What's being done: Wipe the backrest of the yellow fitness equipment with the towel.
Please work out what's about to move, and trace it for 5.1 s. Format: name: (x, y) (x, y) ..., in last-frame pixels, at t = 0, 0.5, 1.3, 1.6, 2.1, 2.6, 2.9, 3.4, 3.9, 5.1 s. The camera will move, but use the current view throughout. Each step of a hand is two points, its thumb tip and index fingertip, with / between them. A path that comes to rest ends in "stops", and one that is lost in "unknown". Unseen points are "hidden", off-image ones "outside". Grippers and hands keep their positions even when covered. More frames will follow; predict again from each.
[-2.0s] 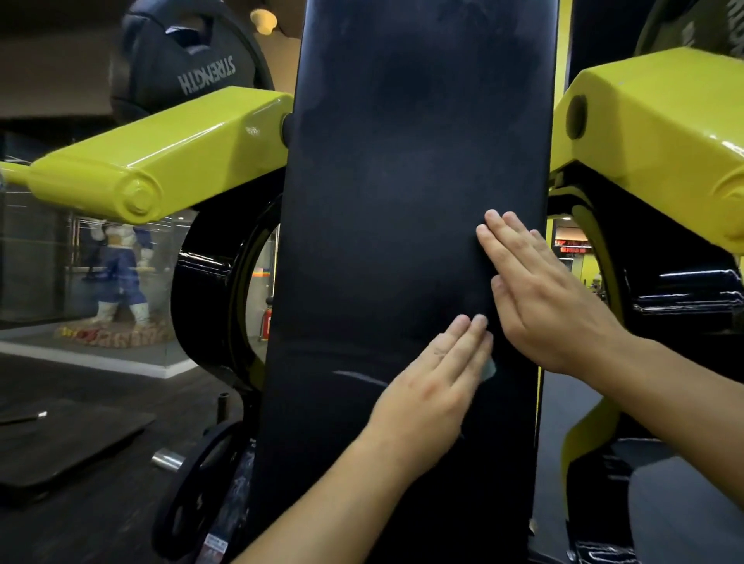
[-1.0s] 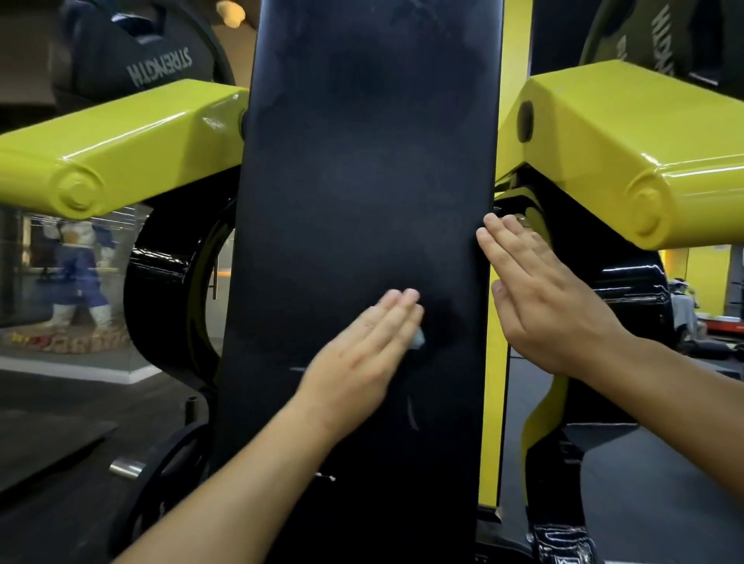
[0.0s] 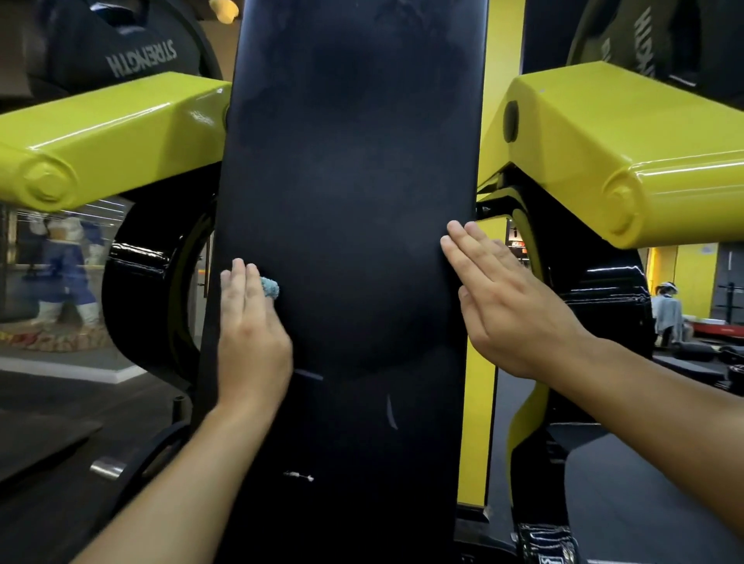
light blue towel: (267, 288) (367, 373) (346, 394) (259, 363) (284, 381) (401, 426) (253, 365) (391, 428) (240, 367) (304, 383)
left hand: (258, 304)/(243, 267) (329, 370)/(364, 337) (308, 401)/(333, 359) (254, 383)/(238, 345) (248, 398)/(264, 351) (369, 435)/(392, 392) (228, 382)/(238, 337) (361, 436)/(383, 396) (223, 390)/(216, 344) (305, 395)/(284, 355)
right hand: (465, 289)/(452, 235) (445, 287)/(432, 235) (399, 307)/(391, 256) (393, 311)/(384, 261) (393, 312)/(383, 263) (394, 311)/(383, 264) (393, 311)/(382, 265) (395, 311)/(384, 265) (394, 312)/(383, 266) (420, 321)/(408, 271)

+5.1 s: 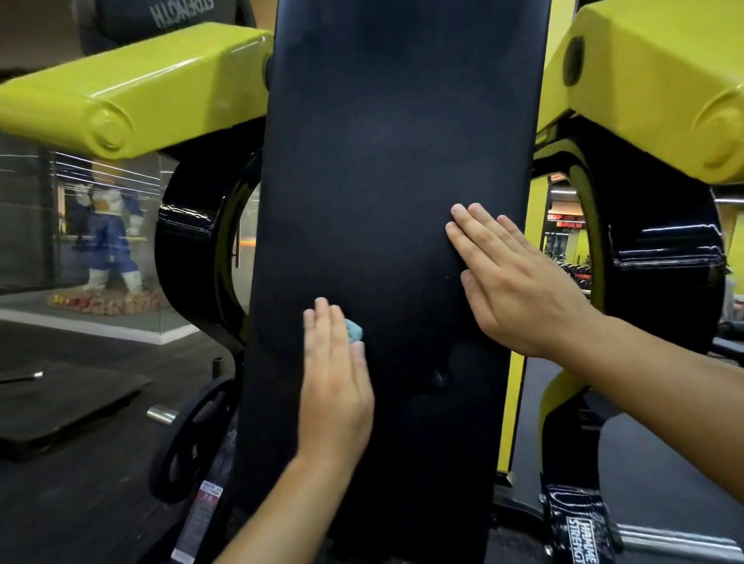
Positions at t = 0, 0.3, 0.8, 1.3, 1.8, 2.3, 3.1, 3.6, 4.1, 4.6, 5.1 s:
light blue towel: (351, 331) (474, 389) (318, 322) (400, 313) (499, 304) (489, 421) (385, 423) (363, 411) (336, 418) (408, 420) (290, 370)
left hand: (353, 343)/(331, 304) (443, 395)/(467, 356) (300, 340)/(301, 298) (484, 397)/(508, 363) (458, 307)/(492, 267) (466, 405)/(500, 382) (349, 424)/(379, 389) (353, 431)/(344, 386) (295, 421)/(326, 384) (389, 442)/(390, 394) (258, 387)/(279, 342)
right hand: (470, 272)/(459, 221) (476, 273)/(460, 224) (494, 271)/(480, 221) (523, 259)/(502, 212) (547, 248)/(521, 197) (510, 274)/(484, 224) (448, 318)/(424, 271) (443, 318)/(422, 271) stops

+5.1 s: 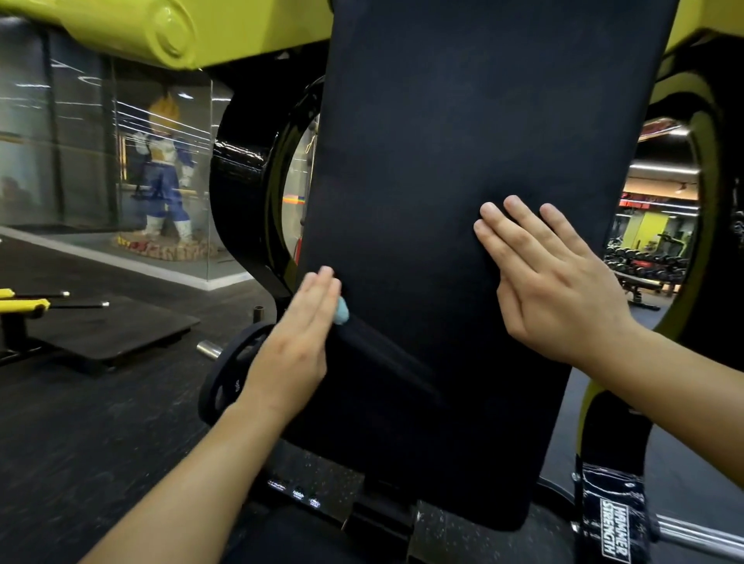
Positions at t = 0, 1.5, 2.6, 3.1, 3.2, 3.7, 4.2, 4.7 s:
light blue towel: (339, 310) (511, 443) hidden (373, 381) (402, 387) (388, 399) (374, 410) (332, 425)
left hand: (307, 324)/(330, 280) (479, 449)/(499, 409) (513, 464)/(544, 424) (358, 400)/(358, 352) (391, 406)/(382, 360) (446, 473)/(480, 447) (353, 443)/(348, 387) (293, 436)/(319, 386)
right hand: (509, 269)/(491, 216) (510, 269)/(492, 216) (512, 272)/(494, 219) (522, 297)/(501, 243) (524, 300)/(504, 246) (491, 319)/(468, 265) (480, 323)/(458, 272) (476, 322)/(456, 271)

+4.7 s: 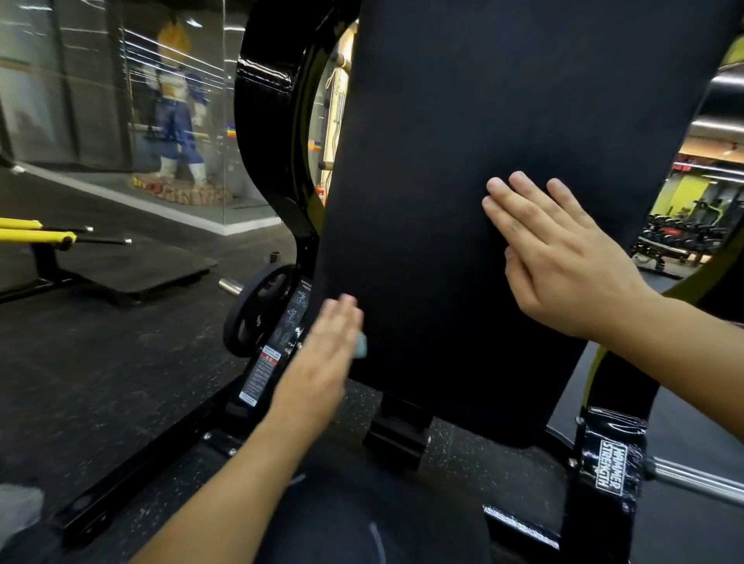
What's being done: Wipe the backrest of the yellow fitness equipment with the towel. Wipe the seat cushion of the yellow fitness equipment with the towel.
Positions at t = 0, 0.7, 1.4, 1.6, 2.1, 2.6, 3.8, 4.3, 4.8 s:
light blue towel: (359, 345) (474, 398) (486, 397) (490, 397) (499, 396) (477, 441) outside (316, 533) (303, 541)
left hand: (321, 353)/(347, 309) (436, 395)/(462, 362) (496, 443)/(527, 382) (505, 438)/(544, 408) (464, 425)/(476, 355) (426, 459)/(480, 395) outside (301, 515)/(306, 503) (291, 467)/(298, 494)
right hand: (516, 246)/(499, 192) (517, 251)/(499, 196) (552, 294)/(527, 237) (553, 295)/(528, 238) (553, 298)/(526, 240) (538, 376)/(518, 318) outside (339, 504)/(334, 508) (328, 489)/(328, 479)

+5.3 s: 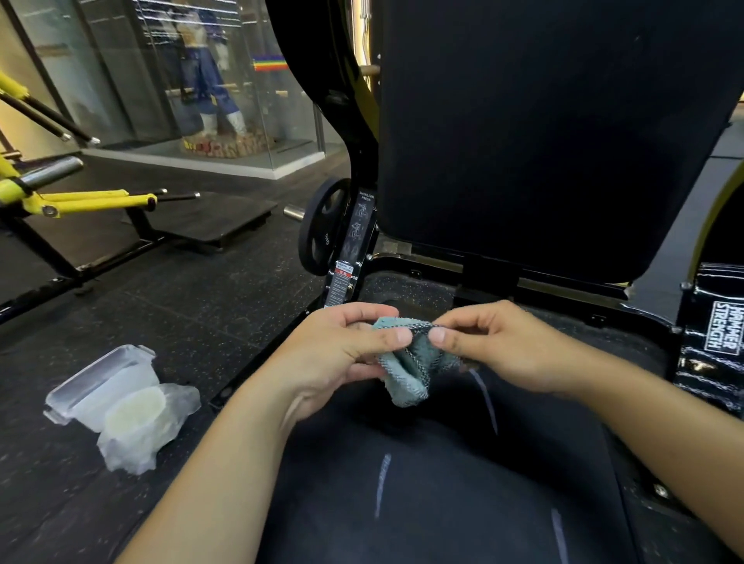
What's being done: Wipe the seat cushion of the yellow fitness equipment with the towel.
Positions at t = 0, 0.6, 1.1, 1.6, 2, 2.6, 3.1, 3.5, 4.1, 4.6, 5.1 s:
light blue towel: (409, 359) (411, 363) (433, 320) (428, 398) (426, 372) (426, 377) (446, 377) (457, 380) (456, 374) (455, 396) (429, 382)
left hand: (409, 339)/(401, 318) (371, 314)/(371, 307) (358, 245)/(365, 255) (364, 404)/(351, 421) (369, 328)/(352, 344) (389, 360)/(370, 351) (427, 327)/(421, 326) (430, 323)/(434, 326) (429, 353)/(435, 339) (385, 359)/(421, 369) (366, 367)/(387, 370)
right hand: (430, 336)/(421, 344) (471, 315)/(466, 322) (509, 230)/(502, 247) (491, 387)/(497, 403) (481, 329)/(485, 342) (468, 355)/(467, 345) (493, 341)/(490, 341) (488, 340)/(483, 331) (479, 351)/(476, 335) (475, 384)/(455, 373) (415, 392)/(424, 364)

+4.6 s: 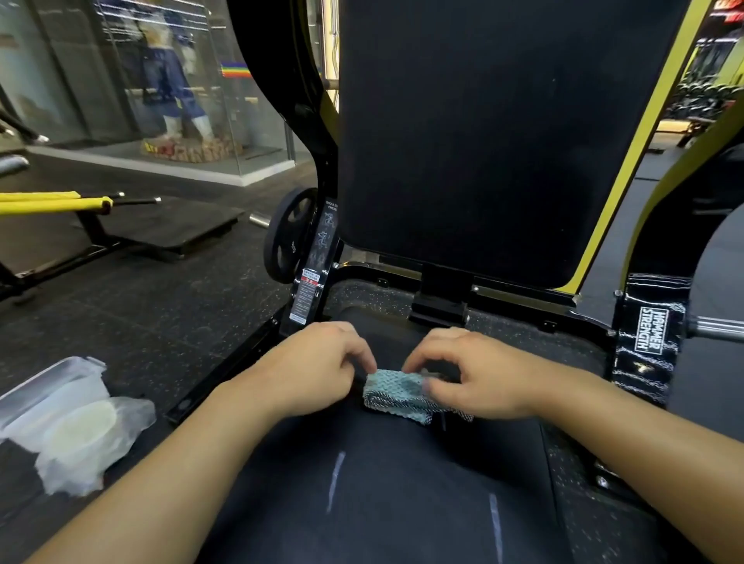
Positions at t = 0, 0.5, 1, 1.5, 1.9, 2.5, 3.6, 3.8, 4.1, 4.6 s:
light blue towel: (405, 394) (382, 381) (397, 293) (414, 193) (407, 30) outside hidden outside outside outside
left hand: (340, 361)/(375, 370) (322, 369)/(342, 371) (310, 360)/(328, 350) (335, 225)/(332, 184) (360, 55)/outside outside outside outside outside unknown
right hand: (422, 382)/(405, 372) (367, 391)/(378, 365) (406, 401)/(358, 360) (438, 227)/(392, 161) (425, 78)/outside outside unknown

